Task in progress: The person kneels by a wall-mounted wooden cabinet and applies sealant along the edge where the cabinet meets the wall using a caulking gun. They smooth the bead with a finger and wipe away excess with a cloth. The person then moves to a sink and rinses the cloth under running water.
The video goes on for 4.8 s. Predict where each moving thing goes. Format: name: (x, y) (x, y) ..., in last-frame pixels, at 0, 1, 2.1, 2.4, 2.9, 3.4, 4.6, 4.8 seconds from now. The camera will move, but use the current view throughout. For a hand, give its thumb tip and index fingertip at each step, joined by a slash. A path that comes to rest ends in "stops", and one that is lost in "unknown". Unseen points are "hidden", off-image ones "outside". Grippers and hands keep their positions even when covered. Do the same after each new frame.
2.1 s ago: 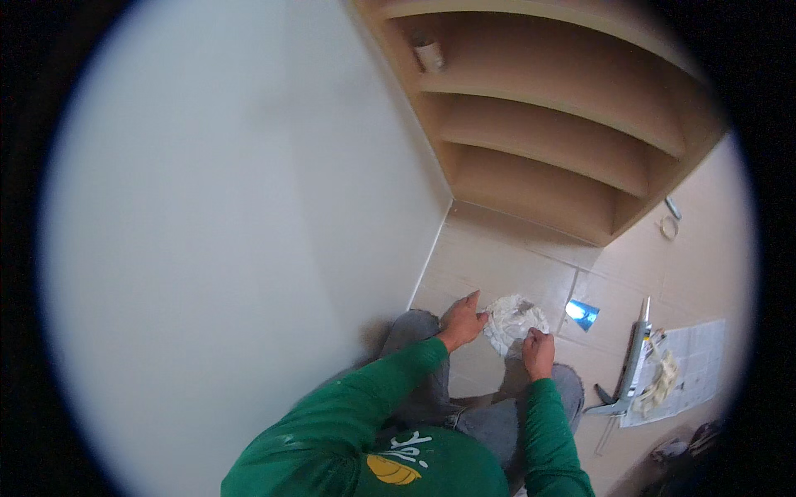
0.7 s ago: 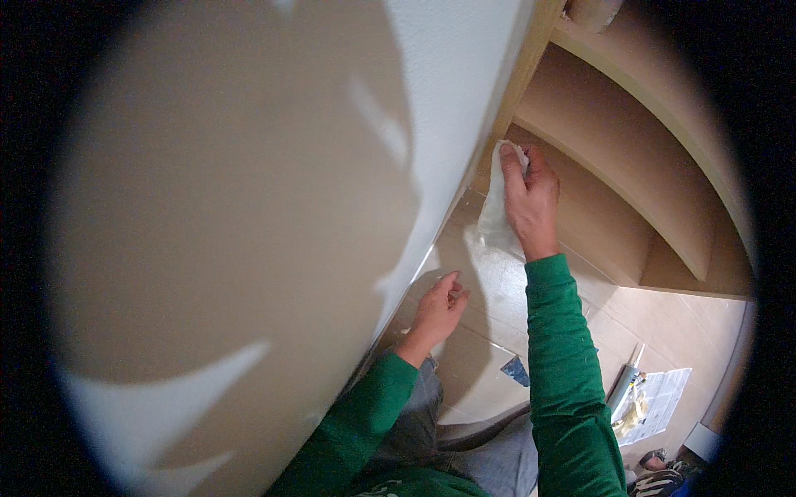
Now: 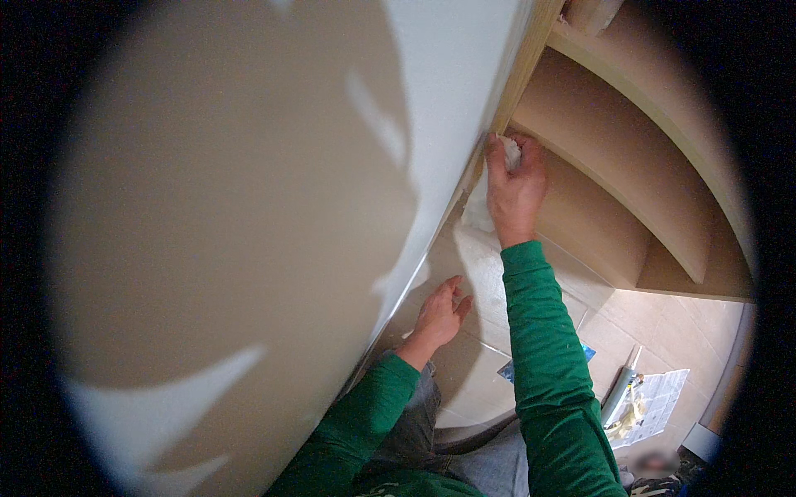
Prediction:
crumpled white cloth: (488, 189) (482, 191) (486, 193) (486, 192) (498, 179) (484, 196) (518, 144) (507, 142)
right hand: (494, 140)/(508, 139) (493, 137)/(507, 137) (490, 143)/(506, 143) (489, 152)/(503, 149) (490, 160)/(502, 159) (487, 154)/(500, 154) (519, 86)/(535, 88) (518, 79)/(535, 85)

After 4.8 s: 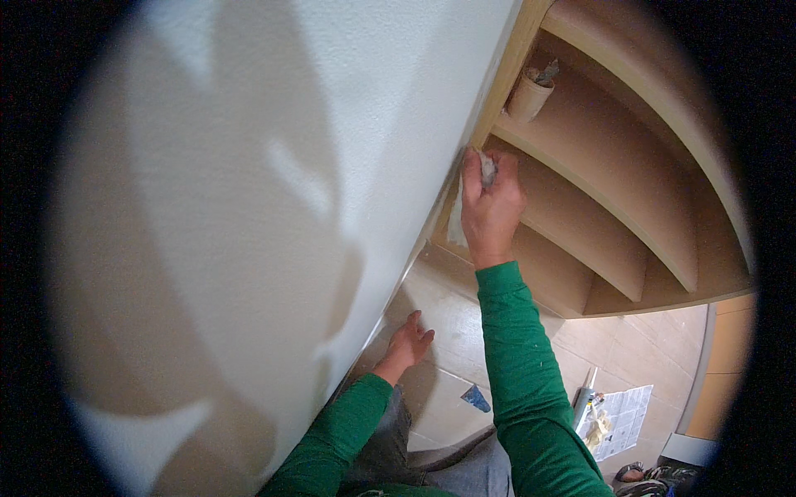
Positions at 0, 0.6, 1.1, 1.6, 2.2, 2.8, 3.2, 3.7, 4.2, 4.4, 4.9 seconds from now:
crumpled white cloth: (461, 204) (464, 191) (466, 181) (465, 180) (480, 164) (475, 200) (457, 429) (461, 416) (459, 419) (454, 419) (467, 426)
left hand: (431, 334)/(415, 313) (432, 334)/(415, 312) (432, 333)/(416, 312) (432, 332)/(416, 313) (432, 333)/(417, 311) (432, 332)/(418, 312) (441, 320)/(427, 285) (487, 174)/(460, 105) (465, 201)/(451, 140) (455, 227)/(445, 174) (456, 363)/(464, 332)
right hand: (471, 157)/(484, 159) (476, 137)/(494, 140) (482, 130)/(499, 133) (485, 126)/(501, 128) (497, 103)/(515, 104) (483, 157)/(498, 159) (461, 392)/(467, 393) (469, 384)/(473, 386) (467, 387)/(468, 389) (464, 388)/(465, 390) (533, 423)/(544, 421)

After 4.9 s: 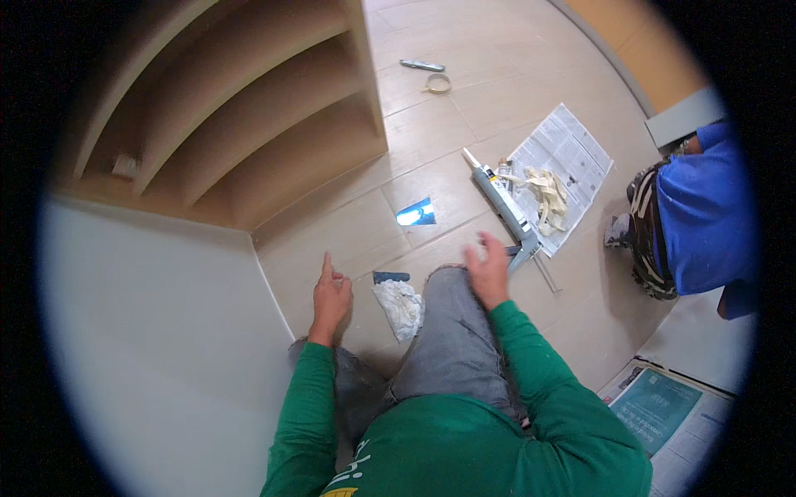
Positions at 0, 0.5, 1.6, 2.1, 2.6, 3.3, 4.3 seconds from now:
gray caulking gun with sealant tube: (505, 211) (500, 214) (508, 217) (507, 217) (508, 218) (527, 233) (520, 236)
left hand: (346, 278)/(325, 253) (449, 177)/(440, 169) (462, 169)/(463, 165) (462, 175)/(460, 166) (464, 172)/(462, 164) (187, 215)/(144, 204) (159, 191)/(110, 191)
right hand: (468, 251)/(482, 238) (506, 260)/(516, 273) (518, 264)/(513, 269) (518, 260)/(514, 268) (519, 261)/(514, 267) (549, 269)/(529, 270) (544, 271)/(525, 268)

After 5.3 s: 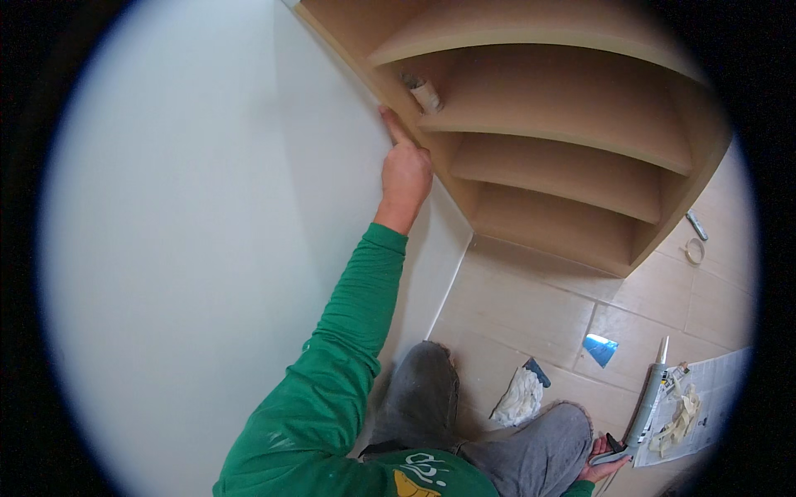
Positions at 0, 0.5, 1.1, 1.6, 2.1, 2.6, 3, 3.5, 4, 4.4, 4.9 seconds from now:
gray caulking gun with sealant tube: (645, 408) (647, 407) (644, 405) (649, 405) (647, 400) (628, 416) (605, 389) (596, 386) stops
left hand: (419, 151)/(375, 115) (438, 195)/(406, 155) (403, 137)/(361, 95) (447, 199)/(422, 162) (543, 353)/(544, 316) (593, 327)/(593, 316) (568, 299)/(569, 285) (559, 295)/(562, 275) (563, 302)/(568, 275) (563, 303)/(570, 280) (562, 306)/(562, 281)
right hand: (632, 455)/(622, 439) (632, 454)/(623, 439) (631, 452)/(622, 438) (631, 451)/(625, 434) (634, 442)/(629, 437) (612, 472)/(601, 466) (599, 452)/(583, 453) (596, 446)/(579, 450) stops

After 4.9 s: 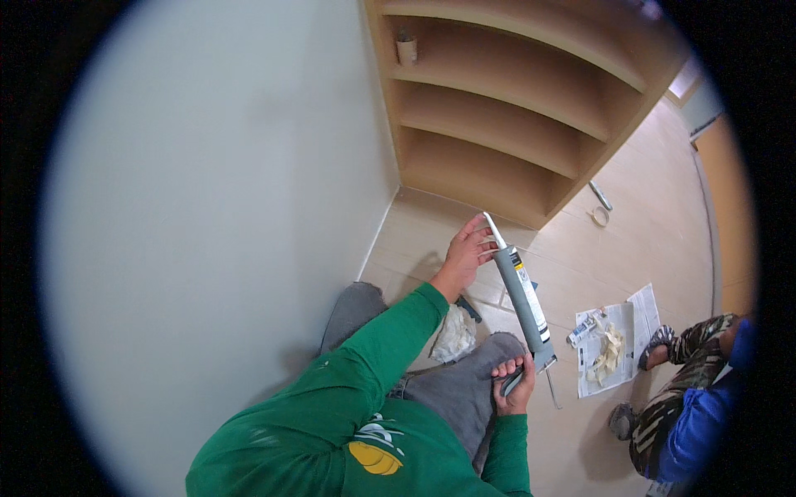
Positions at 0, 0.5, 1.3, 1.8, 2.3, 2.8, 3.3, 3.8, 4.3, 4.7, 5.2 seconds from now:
gray caulking gun with sealant tube: (525, 302) (510, 311) (503, 306) (502, 308) (501, 308) (499, 308) (499, 308) (501, 307) (497, 294) (487, 286) (485, 284)
left hand: (487, 233)/(485, 216) (413, 156)/(413, 150) (398, 130)/(398, 124) (402, 125)/(405, 121) (406, 96)/(406, 87) (411, 137)/(401, 130) (411, 106)/(409, 102) (434, 121)/(409, 104) (434, 237)/(428, 231) (429, 220)/(426, 210) (430, 212)/(434, 204)
right hand: (532, 356)/(521, 363) (529, 353)/(519, 360) (527, 351)/(518, 357) (526, 351)/(517, 357) (523, 351)/(515, 356) (524, 351)/(515, 356) (525, 350)/(516, 355) (527, 351)/(519, 356) (518, 354)/(510, 344) (513, 348)/(503, 346) (511, 341)/(496, 348)

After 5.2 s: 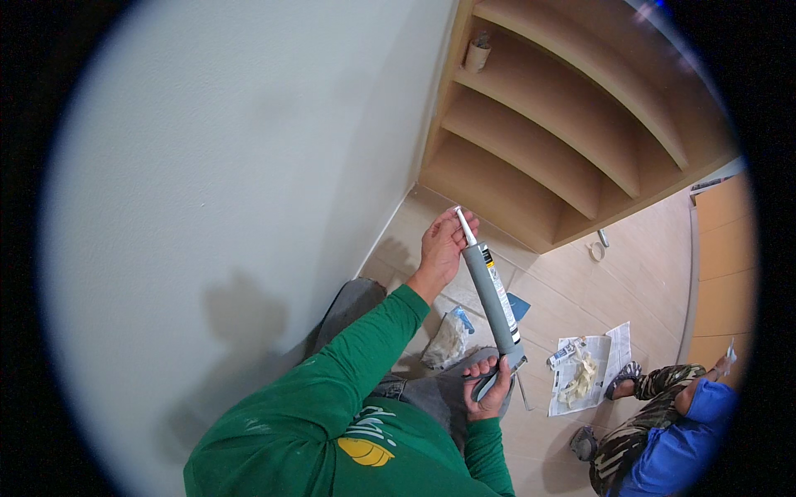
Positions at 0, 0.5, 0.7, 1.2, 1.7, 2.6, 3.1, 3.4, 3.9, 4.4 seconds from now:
gray caulking gun with sealant tube: (493, 299) (494, 297) (494, 296) (510, 305) (496, 312) (493, 315) (486, 316) stops
left hand: (454, 217)/(458, 208) (450, 216)/(455, 207) (445, 216)/(450, 207) (425, 135)/(429, 133) (441, 111)/(439, 100) (461, 88)/(458, 82) (518, 23)/(502, 16) (476, 113)/(458, 111) (460, 106)/(456, 101) (502, 35)/(499, 31)

